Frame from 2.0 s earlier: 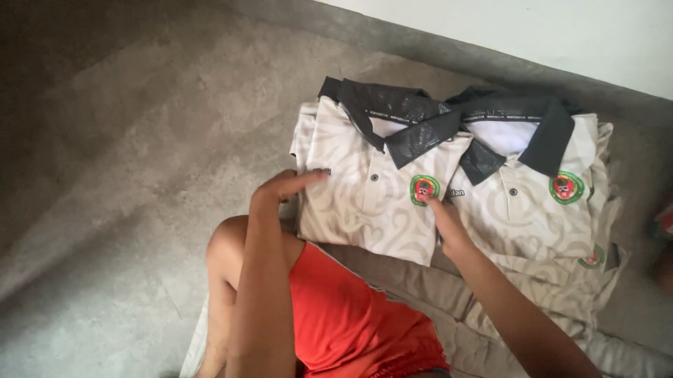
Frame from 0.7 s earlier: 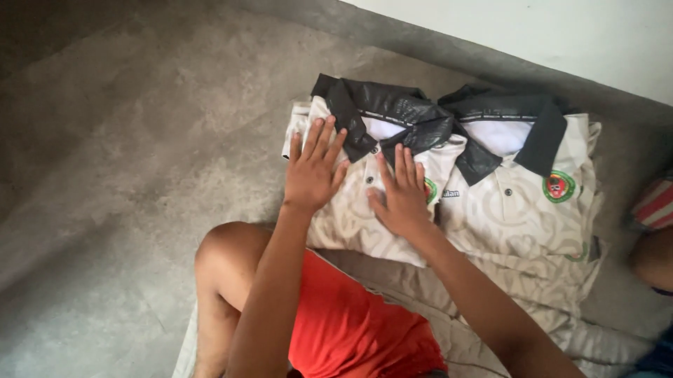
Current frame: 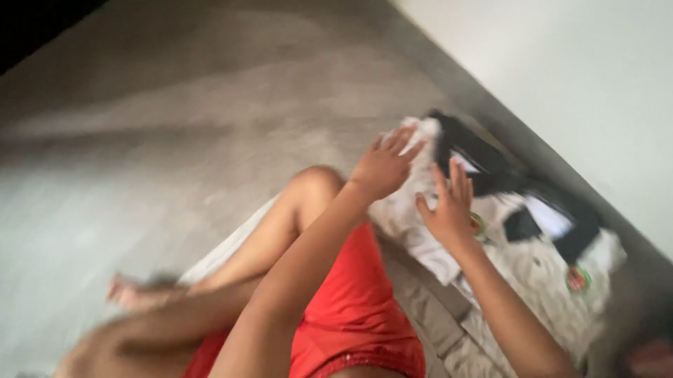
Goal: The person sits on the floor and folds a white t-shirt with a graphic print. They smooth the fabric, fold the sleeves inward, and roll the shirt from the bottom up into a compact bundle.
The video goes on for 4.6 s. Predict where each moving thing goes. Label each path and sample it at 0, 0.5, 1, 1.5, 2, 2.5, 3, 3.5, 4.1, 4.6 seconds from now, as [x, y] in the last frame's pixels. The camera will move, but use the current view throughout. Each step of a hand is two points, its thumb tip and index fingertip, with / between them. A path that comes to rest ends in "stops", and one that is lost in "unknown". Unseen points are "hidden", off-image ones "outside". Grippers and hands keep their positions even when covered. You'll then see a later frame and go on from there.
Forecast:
white long-sleeve shirt with graphic print: hidden hidden hidden hidden hidden [172, 314] [176, 321] [146, 319] [155, 305] [146, 274]
left hand: [409, 169]/[424, 141] [184, 186]/[170, 165] [132, 324]/[99, 326] [131, 322]/[95, 325] [58, 375]/[55, 363] [90, 341]/[114, 334] [91, 357]/[110, 356] outside [215, 269]/[215, 268] [160, 304]/[162, 320]
right hand: [418, 198]/[434, 166] [287, 177]/[279, 150] [124, 282]/[109, 267] [96, 262]/[86, 256] [101, 274]/[86, 268] [103, 291]/[104, 277] [119, 264]/[108, 254] [111, 309]/[123, 304] [125, 307]/[122, 272] [84, 241]/[102, 227]

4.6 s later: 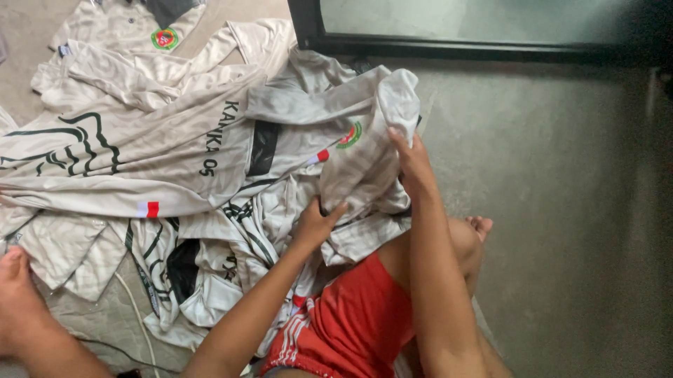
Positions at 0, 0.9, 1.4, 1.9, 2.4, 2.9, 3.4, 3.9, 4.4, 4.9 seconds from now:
white long-sleeve shirt with graphic print: [363, 173] [628, 307] [616, 306] [611, 297] [630, 306] [593, 288] [608, 287] [582, 264] [593, 261] [591, 269]
left hand: [346, 204]/[328, 203] [667, 327]/outside [519, 281]/[510, 263] [544, 310]/[545, 295] [584, 305]/[568, 293] [589, 273]/[551, 235] [546, 239]/[556, 207] [534, 255]/[551, 242] [581, 294]/[575, 279] [579, 316]/[572, 296]
right hand: [387, 125]/[395, 120] [617, 377]/outside [510, 323]/[500, 321] outside outside [558, 346]/[570, 343] [544, 353]/[541, 332] [584, 306]/[601, 305] [624, 290]/[619, 291] [641, 310]/[635, 309]

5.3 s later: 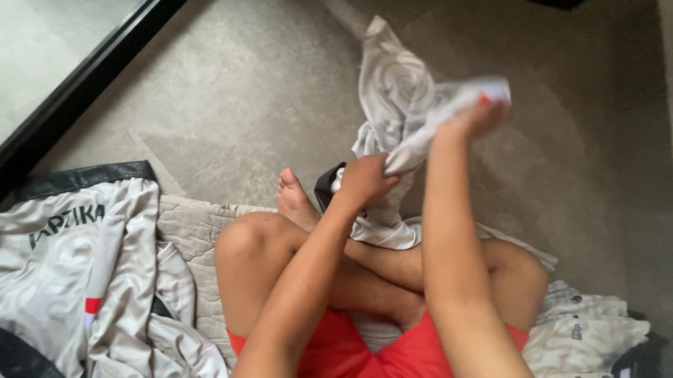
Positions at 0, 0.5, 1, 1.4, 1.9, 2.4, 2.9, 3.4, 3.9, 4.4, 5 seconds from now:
white long-sleeve shirt with graphic print: [400, 121] [346, 122] [349, 124] [390, 152] [413, 167] [398, 166] [398, 163] [428, 122] [429, 143] [427, 144] [438, 151]
left hand: [397, 180]/[387, 163] [325, 133]/[297, 108] [354, 155]/[330, 128] [357, 155]/[337, 127] [355, 189]/[341, 158] [356, 150]/[352, 138] [362, 127]/[356, 119] [381, 40]/[392, 9] [332, 158]/[302, 151] [347, 175]/[326, 180] [385, 183]/[359, 199]
right hand: [503, 104]/[502, 104] [375, 108]/[378, 92] [411, 100]/[417, 96] [551, 180]/[548, 182] [463, 172]/[474, 158] [494, 153]/[492, 142] [464, 129]/[469, 131] [515, 77]/[540, 50] [395, 210]/[395, 191] [400, 198]/[399, 182] [420, 192]/[414, 169]

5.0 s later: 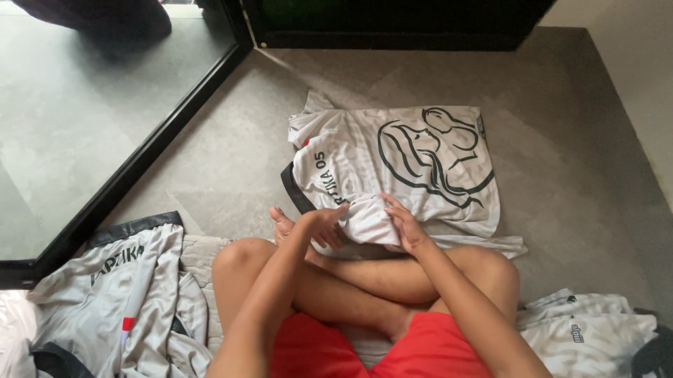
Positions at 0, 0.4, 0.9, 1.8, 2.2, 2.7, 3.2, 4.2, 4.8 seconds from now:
white long-sleeve shirt with graphic print: [394, 173] [382, 165] [380, 163] [380, 165] [378, 155] [375, 135] [382, 127] [385, 130] [387, 133]
left hand: [352, 204]/[340, 224] [316, 188]/[303, 188] [310, 190]/[290, 180] [325, 177]/[316, 159] [333, 154]/[321, 139] [333, 122]/[323, 100] [303, 174]/[285, 161] [346, 218]/[350, 197] [339, 215]/[340, 201]
right hand: [385, 208]/[381, 192] [379, 228]/[380, 219] [470, 224]/[490, 227] [467, 182]/[483, 170] [411, 163]/[428, 149] [408, 125]/[421, 109] [384, 226]/[386, 223] [487, 197]/[489, 199] [498, 187]/[503, 188]

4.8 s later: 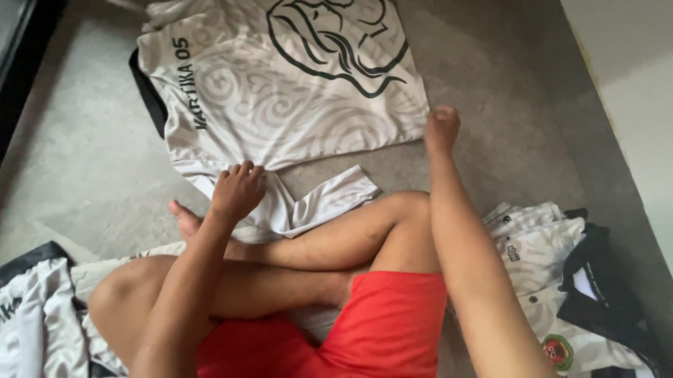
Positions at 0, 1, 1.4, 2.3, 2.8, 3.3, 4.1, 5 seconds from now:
white long-sleeve shirt with graphic print: [289, 73] [277, 83] [274, 79] [275, 81] [277, 76] [282, 78] [269, 83] [283, 89]
left hand: [262, 189]/[258, 172] [184, 163]/[180, 160] [183, 148]/[186, 157] [262, 178]/[258, 163] [269, 186]/[266, 170] [268, 186]/[263, 174] [189, 185]/[187, 182] [259, 191]/[263, 182]
right hand: [431, 111]/[438, 110] [271, 216]/[265, 195] [223, 224]/[222, 201] [395, 149]/[397, 131] [426, 137]/[426, 142] [441, 126]/[441, 128] [247, 245]/[247, 231] [349, 160]/[347, 156]

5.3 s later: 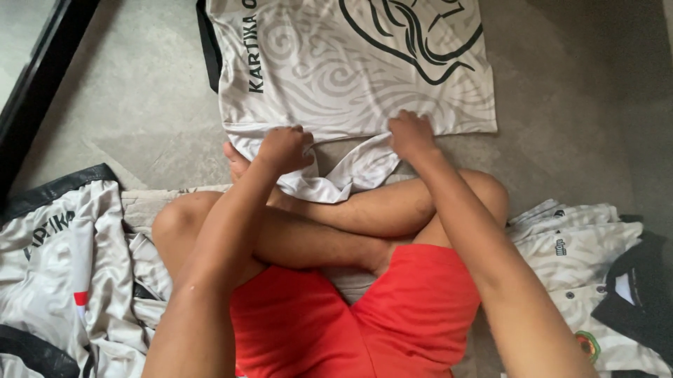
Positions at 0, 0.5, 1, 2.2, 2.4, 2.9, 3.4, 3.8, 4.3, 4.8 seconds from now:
white long-sleeve shirt with graphic print: [349, 47] [344, 54] [343, 51] [333, 48] [320, 41] [339, 51] [343, 48] [332, 43] stops
left hand: [310, 155]/[310, 144] [257, 133]/[257, 129] [252, 117]/[251, 122] [249, 115]/[245, 126] [238, 110]/[245, 130] [236, 123]/[228, 131] [293, 129]/[281, 116] [276, 111]/[278, 108] [276, 116]/[276, 110] [291, 117]/[291, 100]
right hand: [390, 138]/[392, 131] [304, 193]/[298, 179] [354, 186]/[349, 174] [418, 49]/[423, 51] [340, 13]/outside [322, 137]/[322, 135] [321, 91]/[333, 83] [302, 21]/[305, 26] outside [301, 14]/[300, 24]

